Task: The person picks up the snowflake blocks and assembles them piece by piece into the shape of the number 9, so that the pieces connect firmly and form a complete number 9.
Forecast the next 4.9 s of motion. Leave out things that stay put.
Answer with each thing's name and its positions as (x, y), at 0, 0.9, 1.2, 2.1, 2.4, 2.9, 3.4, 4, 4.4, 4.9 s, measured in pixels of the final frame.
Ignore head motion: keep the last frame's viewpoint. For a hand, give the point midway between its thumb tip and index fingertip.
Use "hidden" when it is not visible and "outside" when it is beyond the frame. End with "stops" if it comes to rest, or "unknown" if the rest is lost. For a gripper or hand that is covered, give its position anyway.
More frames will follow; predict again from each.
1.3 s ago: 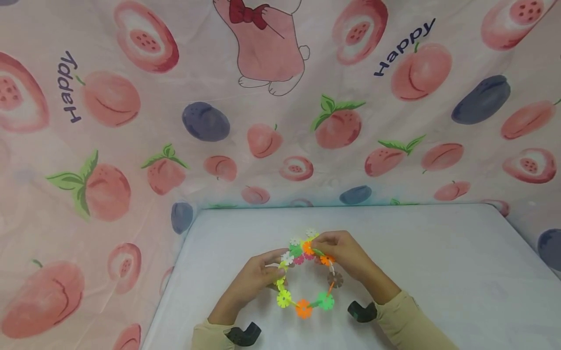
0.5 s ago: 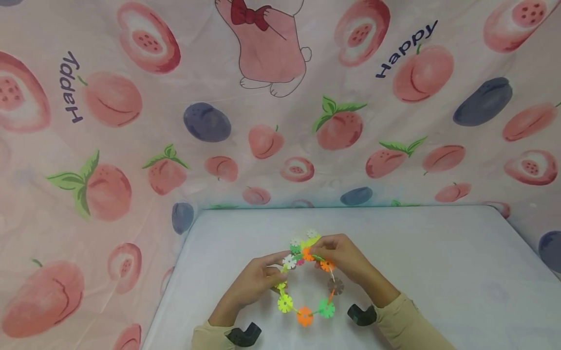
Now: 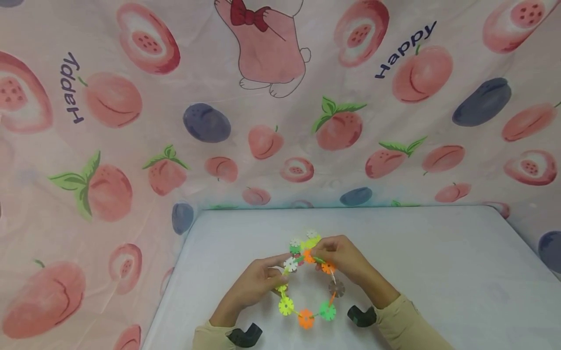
multicolored snowflake block ring: (309, 288) (308, 281) (304, 275) (301, 261) (295, 256) (287, 247) (284, 244) (277, 242) stops
left hand: (293, 267) (290, 261) (285, 254) (285, 262) (280, 258) (276, 251) stops
right hand: (312, 257) (313, 249) (315, 250) (317, 241) (316, 240) (315, 258) (313, 259) (314, 262) (315, 258) (309, 259)

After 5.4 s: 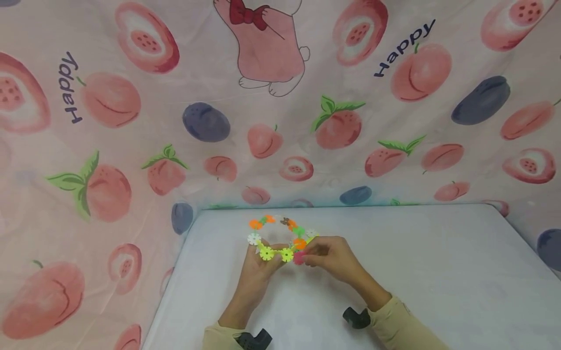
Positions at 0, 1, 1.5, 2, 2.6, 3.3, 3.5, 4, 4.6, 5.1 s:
multicolored snowflake block ring: (277, 238) (278, 240) (278, 241) (277, 241) (274, 241) (266, 238) stops
pink snowflake block: (300, 259) (298, 260) (299, 260) (297, 259) (295, 257) (288, 253) stops
right hand: (303, 258) (301, 259) (300, 260) (301, 260) (301, 259) (310, 244) (312, 241) (316, 239) stops

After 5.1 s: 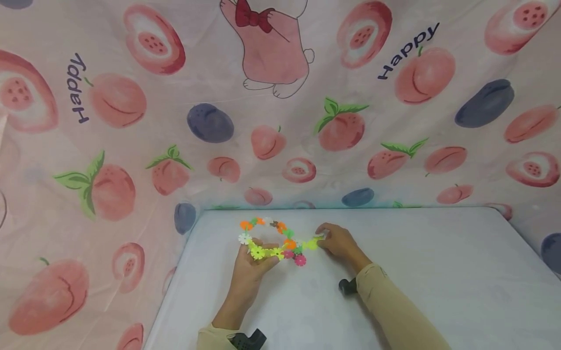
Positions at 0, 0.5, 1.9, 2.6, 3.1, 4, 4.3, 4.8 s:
white snowflake block: (320, 236) (321, 241) (301, 250) (300, 251) (301, 253) (301, 253) (300, 253) (294, 250)
right hand: (319, 238) (321, 241) (304, 250) (304, 252) (306, 252) (305, 253) (304, 254) (315, 241)

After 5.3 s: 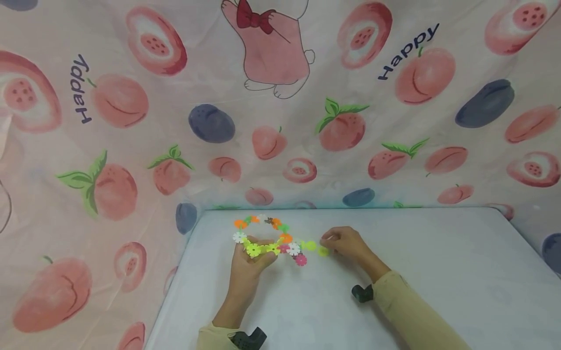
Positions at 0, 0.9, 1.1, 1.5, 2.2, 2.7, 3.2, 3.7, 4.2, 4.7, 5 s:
yellow snowflake block: (323, 252) (324, 252) (322, 253) (322, 255) (314, 253) (309, 249) stops
right hand: (323, 241) (326, 252) (327, 252) (325, 253) (318, 252) (312, 251) stops

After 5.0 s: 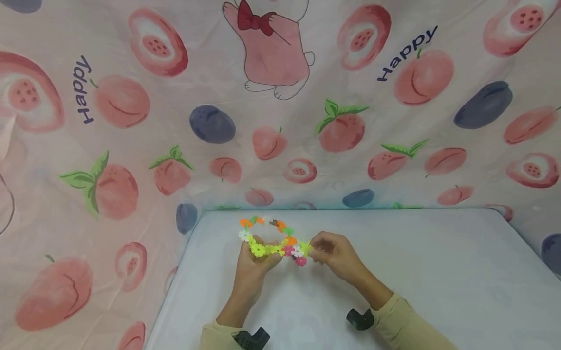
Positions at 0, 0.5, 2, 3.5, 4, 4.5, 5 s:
pink snowflake block: (289, 250) (287, 251) (279, 254) stops
yellow snowflake block: (305, 248) (302, 248) (298, 253) stops
yellow snowflake block: hidden hidden (310, 245) (312, 254) stops
left hand: (274, 247) (270, 248) (264, 246) stops

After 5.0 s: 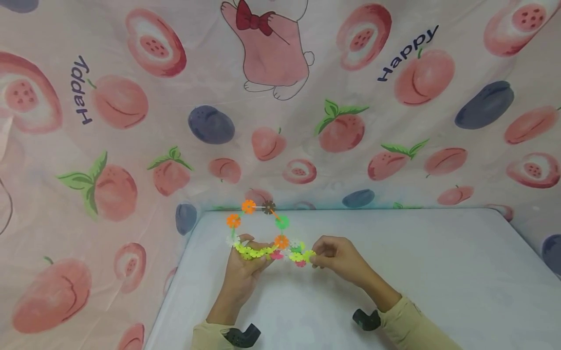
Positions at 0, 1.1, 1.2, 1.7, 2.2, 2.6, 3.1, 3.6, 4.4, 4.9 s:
pink snowflake block: (277, 255) (279, 254) (279, 254) (281, 256) (280, 255) (277, 253) (271, 248) (266, 250) (263, 249) (260, 249)
white snowflake block: (287, 253) (288, 253) (288, 253) (290, 256) (289, 257) (287, 254) (279, 252) (275, 251) (270, 252) (267, 252)
yellow snowflake block: (296, 257) (298, 256) (298, 256) (299, 258) (299, 260) (296, 258) (287, 256) (283, 257) (278, 259) (275, 260)
yellow snowflake block: (309, 256) (308, 254) (308, 254) (309, 257) (309, 259) (305, 258) (295, 258) (292, 261) (286, 266) (283, 266)
right hand: (311, 257) (311, 257) (311, 258) (311, 263) (309, 263) (305, 260) (296, 262) (295, 265) (305, 257) (303, 261)

